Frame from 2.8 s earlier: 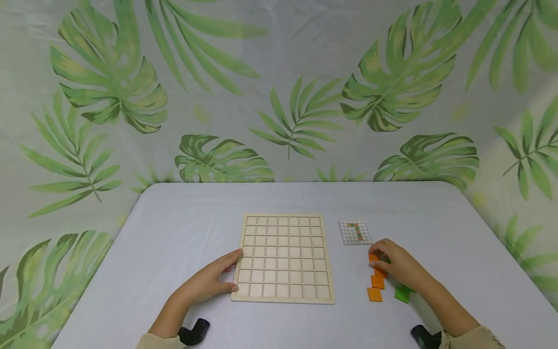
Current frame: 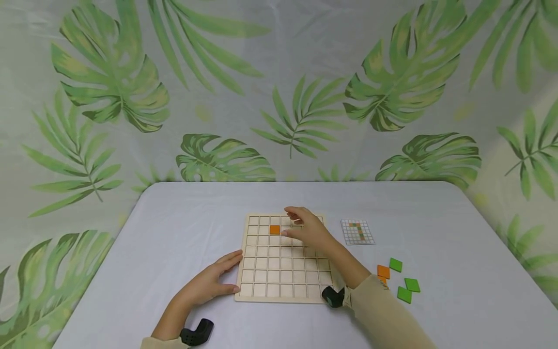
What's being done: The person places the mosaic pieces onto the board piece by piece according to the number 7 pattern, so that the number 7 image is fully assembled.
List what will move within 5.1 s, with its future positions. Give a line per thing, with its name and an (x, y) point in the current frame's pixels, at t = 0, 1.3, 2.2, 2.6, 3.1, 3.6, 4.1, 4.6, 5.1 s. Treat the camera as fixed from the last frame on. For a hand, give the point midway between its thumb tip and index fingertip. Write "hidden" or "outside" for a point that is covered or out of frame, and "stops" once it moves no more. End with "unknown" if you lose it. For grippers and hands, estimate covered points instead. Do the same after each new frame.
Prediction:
green square tile: (396, 265) (396, 265) (388, 251) (355, 228) (305, 217) (290, 226) (286, 230) stops
right hand: (287, 220) (391, 258) (389, 250) (358, 229) (309, 218) (293, 225) (289, 230) (295, 222) (333, 234)

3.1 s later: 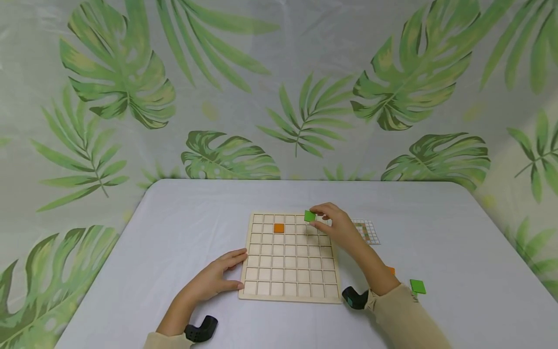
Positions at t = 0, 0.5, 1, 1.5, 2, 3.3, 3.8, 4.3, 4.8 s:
green square tile: (310, 216) (295, 225) (291, 229) stops
orange square tile: (382, 295) (382, 295) (382, 295) (382, 295) (382, 295) (382, 295) (383, 300) (361, 273) (319, 226)
right hand: (314, 217) (298, 224) (294, 229) (299, 221) (338, 234) (381, 297) (381, 299) (361, 271) (321, 227)

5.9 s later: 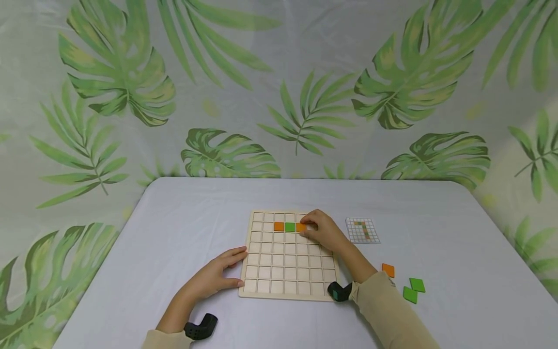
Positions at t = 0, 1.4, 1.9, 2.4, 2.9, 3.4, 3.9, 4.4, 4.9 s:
green square tile: (410, 295) (410, 295) (410, 295) (410, 294) (403, 290) (367, 254) (324, 228) (304, 234) (302, 237)
right hand: (303, 227) (378, 248) (404, 284) (407, 293) (402, 289) (369, 255) (328, 228) (307, 234) (304, 236)

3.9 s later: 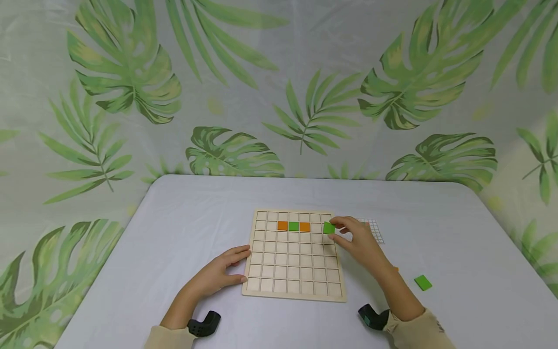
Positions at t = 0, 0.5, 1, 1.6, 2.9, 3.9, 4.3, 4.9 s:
green square tile: (329, 228) (308, 234) stops
orange square tile: (392, 271) (392, 271) (392, 271) (392, 271) (392, 271) (352, 244) (321, 242) (307, 247)
right hand: (332, 228) (311, 234) (308, 236) (326, 235) (394, 270) (358, 244) (327, 243) (310, 247)

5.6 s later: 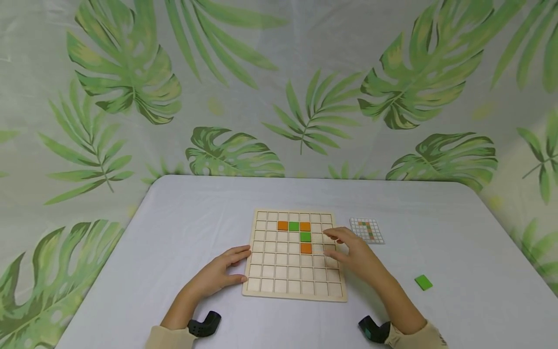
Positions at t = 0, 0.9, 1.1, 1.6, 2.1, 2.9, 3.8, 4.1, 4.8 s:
green square tile: (423, 282) (423, 282) (423, 282) (422, 281) (412, 268) (330, 254) (306, 260) stops
right hand: (327, 241) (410, 268) (418, 274) (423, 282) (414, 267) (334, 254) (309, 260) (311, 256) (367, 261)

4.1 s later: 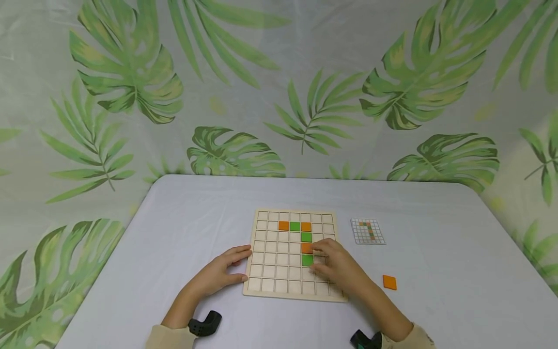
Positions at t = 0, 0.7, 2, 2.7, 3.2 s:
orange square tile: (390, 282) (390, 282) (373, 269) (321, 268) (310, 273)
right hand: (312, 257) (368, 261) (375, 270) (323, 268) (311, 274)

